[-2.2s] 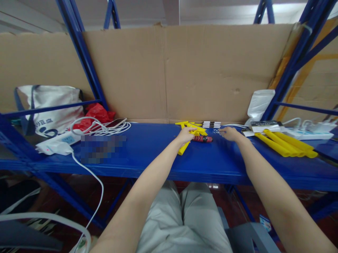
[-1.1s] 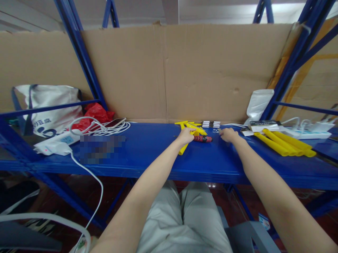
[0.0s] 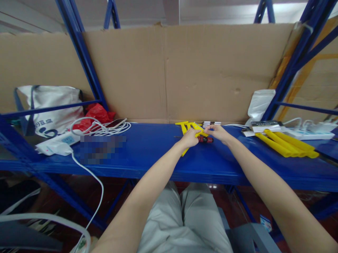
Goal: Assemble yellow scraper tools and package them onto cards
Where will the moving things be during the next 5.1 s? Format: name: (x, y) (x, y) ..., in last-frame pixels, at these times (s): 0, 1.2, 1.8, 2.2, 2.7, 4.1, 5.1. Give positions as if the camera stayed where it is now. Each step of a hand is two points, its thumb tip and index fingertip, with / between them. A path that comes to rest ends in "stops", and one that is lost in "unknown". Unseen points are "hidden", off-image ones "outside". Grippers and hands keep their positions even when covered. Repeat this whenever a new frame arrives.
yellow scraper: (190, 143) (194, 136) (195, 135) (192, 137) (190, 140) (190, 143) (190, 144)
left hand: (196, 138)/(202, 131) (194, 137)/(202, 127) (193, 136)/(202, 128) (196, 133)/(202, 120) (197, 133)/(196, 123) (199, 137)/(197, 127) (200, 140)/(201, 128)
right hand: (204, 131)/(205, 132) (204, 128)/(208, 131) (205, 127)/(208, 130) (212, 124)/(210, 127) (217, 133)/(213, 131) (211, 132)/(209, 132) (202, 130)/(204, 128)

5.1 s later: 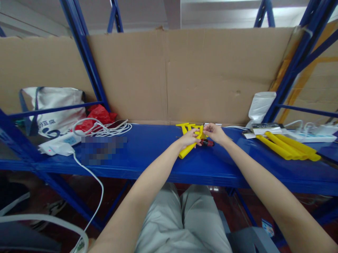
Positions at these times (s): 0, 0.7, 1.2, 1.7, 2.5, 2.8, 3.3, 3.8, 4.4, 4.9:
yellow scraper: (191, 145) (188, 142) (187, 140) (187, 141) (191, 145) (191, 145) (191, 146) (190, 145) (184, 139) (182, 137)
red and black screwdriver: (204, 143) (200, 141) (204, 133) (227, 122) (228, 121) (228, 121) (228, 122) (225, 120) (212, 120) (209, 117)
left hand: (200, 141)/(201, 130) (193, 133)/(192, 125) (190, 132)/(187, 125) (191, 132)/(190, 125) (199, 139)/(199, 131) (199, 138)/(199, 130) (199, 139)/(199, 131) (198, 139)/(198, 131) (190, 133)/(187, 122) (187, 128)/(183, 120)
right hand: (202, 131)/(204, 130) (206, 144)/(208, 143) (210, 130)/(215, 131) (239, 113)/(241, 116) (243, 113)/(245, 116) (243, 111)/(245, 116) (243, 108)/(243, 116) (242, 107)/(241, 112) (227, 109)/(228, 113) (224, 112)/(224, 118)

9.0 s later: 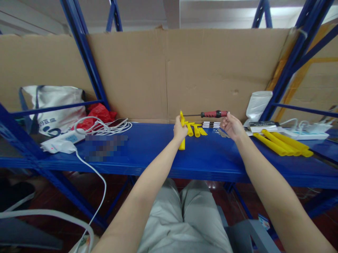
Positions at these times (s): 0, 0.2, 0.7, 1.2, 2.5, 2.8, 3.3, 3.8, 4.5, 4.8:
yellow scraper: (183, 133) (183, 133) (183, 133) (183, 133) hidden (186, 140) stops
red and black screwdriver: (210, 114) (211, 115) (210, 115) (211, 116) (206, 129) (201, 136) stops
right hand: (226, 110)/(226, 116) (226, 109)/(226, 117) (226, 109)/(224, 116) (225, 110)/(226, 118) (213, 123)/(217, 125) (206, 137)/(211, 136) (208, 139)/(213, 139) (217, 132)/(218, 133) (208, 124)/(204, 121) (208, 123)/(205, 124)

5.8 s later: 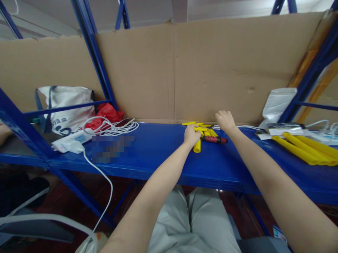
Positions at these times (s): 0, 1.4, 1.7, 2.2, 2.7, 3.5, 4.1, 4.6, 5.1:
yellow scraper: (197, 142) (198, 141) (198, 141) (198, 141) (197, 141) (191, 134) (173, 129) (178, 127) (207, 140)
black and white packaging card: (218, 117) (204, 118) (204, 120) (205, 120) (206, 120) (210, 113) (209, 116) (203, 124) (200, 125)
left hand: (197, 131)/(200, 127) (193, 124)/(196, 123) (193, 126)/(196, 124) (192, 127)/(197, 128) (194, 125)/(198, 131) (193, 128)/(193, 126) (176, 124)/(178, 125) (182, 123)/(184, 124) (199, 121)/(202, 120)
right hand: (217, 117)/(215, 118) (216, 119)/(214, 115) (216, 120)/(214, 118) (215, 121)/(216, 122) (213, 122)/(215, 126) (218, 116)/(219, 121) (219, 118)/(220, 122) (214, 123)/(214, 125) (208, 125)/(210, 128)

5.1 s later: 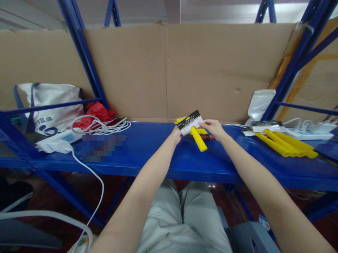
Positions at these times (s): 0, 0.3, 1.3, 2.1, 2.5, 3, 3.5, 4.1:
yellow scraper: (197, 137) (200, 137) (204, 140) (231, 116) (279, 129) (282, 133) (286, 138) (286, 138)
black and white packaging card: (190, 123) (194, 116) (189, 126) (232, 100) (276, 117) (275, 120) (273, 125) (273, 125)
left hand: (190, 120)/(193, 119) (182, 114)/(191, 117) (186, 127)/(182, 120) (185, 126)/(181, 122) (187, 128)/(183, 123) (187, 131)/(189, 128) (189, 136)/(189, 134) (184, 132)/(183, 126)
right hand: (197, 123)/(200, 126) (201, 119)/(202, 121) (194, 130)/(195, 124) (227, 117)/(225, 109) (269, 127)/(270, 123) unknown

